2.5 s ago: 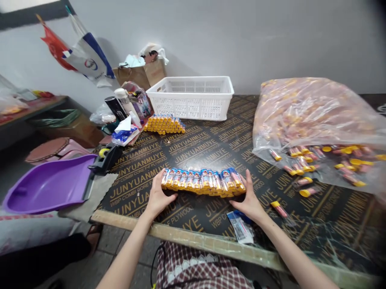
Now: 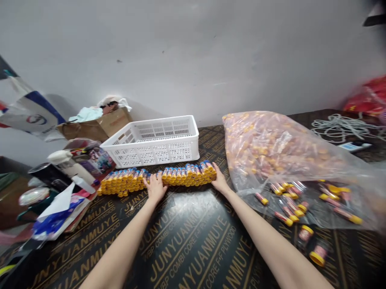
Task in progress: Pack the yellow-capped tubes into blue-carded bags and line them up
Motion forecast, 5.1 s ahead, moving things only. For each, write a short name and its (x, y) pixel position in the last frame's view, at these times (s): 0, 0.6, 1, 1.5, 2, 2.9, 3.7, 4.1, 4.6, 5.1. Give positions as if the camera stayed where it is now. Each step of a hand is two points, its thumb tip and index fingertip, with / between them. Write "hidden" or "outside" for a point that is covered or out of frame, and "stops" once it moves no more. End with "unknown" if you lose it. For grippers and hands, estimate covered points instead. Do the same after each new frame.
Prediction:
left hand: (167, 184)/(162, 173) (151, 266)/(149, 253) outside outside outside outside outside outside outside outside
right hand: (211, 180)/(213, 162) (279, 193)/(276, 189) (267, 208)/(276, 198) (293, 268)/(288, 244) (253, 221)/(254, 212) outside outside outside outside outside

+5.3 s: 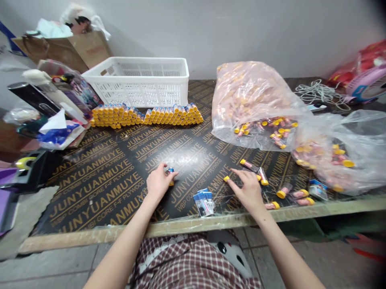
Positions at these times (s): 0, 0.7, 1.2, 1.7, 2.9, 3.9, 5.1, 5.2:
yellow-capped tube: (230, 181) (222, 185) (212, 187) (207, 189) (202, 209) (169, 175) stops
yellow-capped tube: (254, 195) (254, 195) (254, 195) (254, 195) (254, 195) (258, 193) (220, 189) (219, 189)
clear bag with blue card: hidden (202, 198) (189, 184) (185, 183) (201, 203) (169, 172) stops
left hand: (176, 171)/(169, 167) (196, 197)/(196, 200) (192, 188)/(183, 181) (182, 178)/(182, 183) (208, 202)/(207, 199) (174, 169)/(165, 167) (197, 191)/(191, 193) (196, 189)/(187, 186)
right hand: (229, 178)/(231, 169) (224, 186)/(221, 180) (222, 196)/(220, 188) (218, 201)/(214, 190) (212, 221)/(204, 188) (245, 190)/(247, 182) (224, 195)/(223, 187) (224, 197)/(222, 188)

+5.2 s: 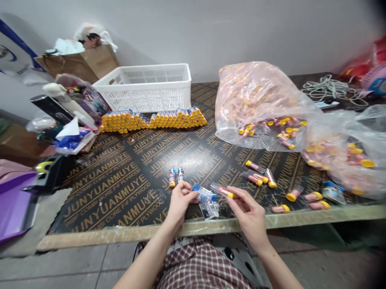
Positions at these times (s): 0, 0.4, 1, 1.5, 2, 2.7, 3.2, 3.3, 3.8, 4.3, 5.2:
yellow-capped tube: (223, 191) (216, 192) (205, 198) (207, 209) (210, 211) (164, 175) (168, 178) stops
yellow-capped tube: (254, 179) (254, 179) (254, 179) (254, 179) (254, 179) (253, 179) (249, 181) (244, 183) (223, 190) (216, 191) (204, 200)
clear bag with blue card: (203, 193) (193, 186) (194, 189) (205, 203) (208, 205) (164, 171) (168, 176) stops
clear bag with blue card: hidden hidden hidden hidden hidden hidden (206, 201) (206, 201) (206, 200) (193, 183) (193, 189)
left hand: (200, 191)/(191, 189) (192, 183)/(190, 185) (187, 180)/(189, 186) (210, 202)/(209, 200) (214, 207)/(214, 204) (174, 172)/(166, 174) (198, 194)/(196, 194) (203, 200)/(201, 199) (201, 199)/(199, 201) (194, 184)/(191, 185) (197, 188)/(196, 185)
right hand: (229, 199)/(227, 190) (225, 204)/(222, 195) (216, 209)/(209, 200) (215, 219)/(211, 189) (218, 225)/(211, 190) (245, 179)/(247, 172) (248, 181)/(245, 176) (243, 184)/(240, 176) (227, 195)/(223, 189) (225, 203)/(221, 193) (214, 209)/(207, 196)

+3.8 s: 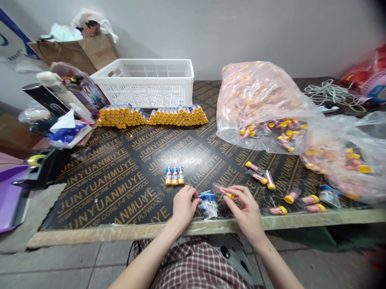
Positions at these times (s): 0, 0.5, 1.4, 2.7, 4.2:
yellow-capped tube: (224, 191) (217, 192) (205, 200) (193, 195) (163, 176)
yellow-capped tube: (259, 178) (259, 178) (259, 178) (259, 178) (233, 191)
clear bag with blue card: (206, 200) (193, 183) (194, 188) (191, 190) (163, 173)
left hand: (200, 199)/(198, 201) (194, 184)/(191, 184) (198, 188)/(196, 184) (196, 189)/(193, 193) (206, 201)/(197, 198)
right hand: (228, 196)/(223, 190) (225, 204)/(222, 194) (214, 209)/(208, 196) (215, 209)/(221, 176) (233, 198)/(231, 186)

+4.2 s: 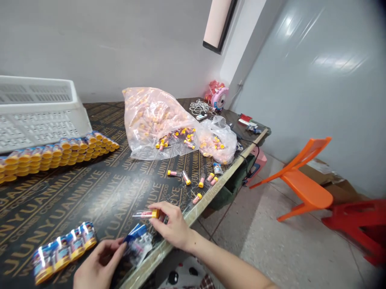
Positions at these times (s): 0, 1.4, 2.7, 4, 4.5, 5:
yellow-capped tube: (147, 214) (124, 252) (130, 256) (5, 286) stops
yellow-capped tube: (174, 173) (174, 173) (174, 173) (152, 215) (153, 208) (141, 223)
clear bag with blue card: (133, 240) (108, 244) (131, 245) (5, 281) stops
clear bag with blue card: hidden hidden hidden (132, 243) (121, 244) (103, 241)
left hand: (126, 246)/(116, 251) (113, 241)/(112, 236) (128, 245)/(135, 247) (122, 249)/(121, 254) (116, 244)/(108, 253) (98, 241)/(101, 243)
right hand: (150, 220)/(145, 210) (137, 255)/(123, 242) (139, 269)/(125, 228) (149, 220)/(147, 205) (149, 210)/(144, 199) (146, 232)/(141, 224)

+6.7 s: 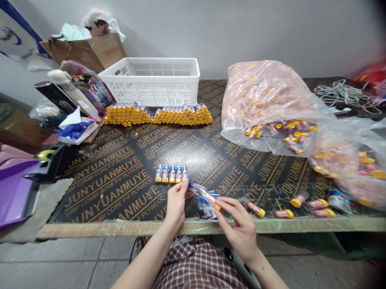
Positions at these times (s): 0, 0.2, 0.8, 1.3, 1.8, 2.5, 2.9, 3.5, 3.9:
yellow-capped tube: (209, 199) (207, 201) (214, 211) (205, 204) (152, 175) stops
yellow-capped tube: (255, 209) (255, 209) (255, 209) (255, 209) (251, 204) (246, 198) (230, 191) (219, 195) (209, 201)
clear bag with blue card: (198, 189) (198, 190) (212, 204) (204, 198) (153, 172) stops
clear bag with blue card: hidden hidden hidden hidden hidden (206, 203) (201, 192) (197, 186) (198, 189)
left hand: (191, 179)/(192, 185) (201, 186)/(197, 182) (218, 206)/(217, 206) (208, 197)/(207, 197) (158, 167)/(153, 172) (200, 202)/(199, 203) (202, 195)/(195, 186) (192, 180)/(192, 184) (201, 184)/(198, 182)
right hand: (220, 211)/(214, 201) (219, 211)/(211, 203) (220, 225)/(215, 191) (214, 221)/(216, 186) (250, 198)/(250, 189) (240, 197)/(240, 194) (236, 199)/(232, 189) (227, 208)/(225, 198) (220, 212)/(212, 203)

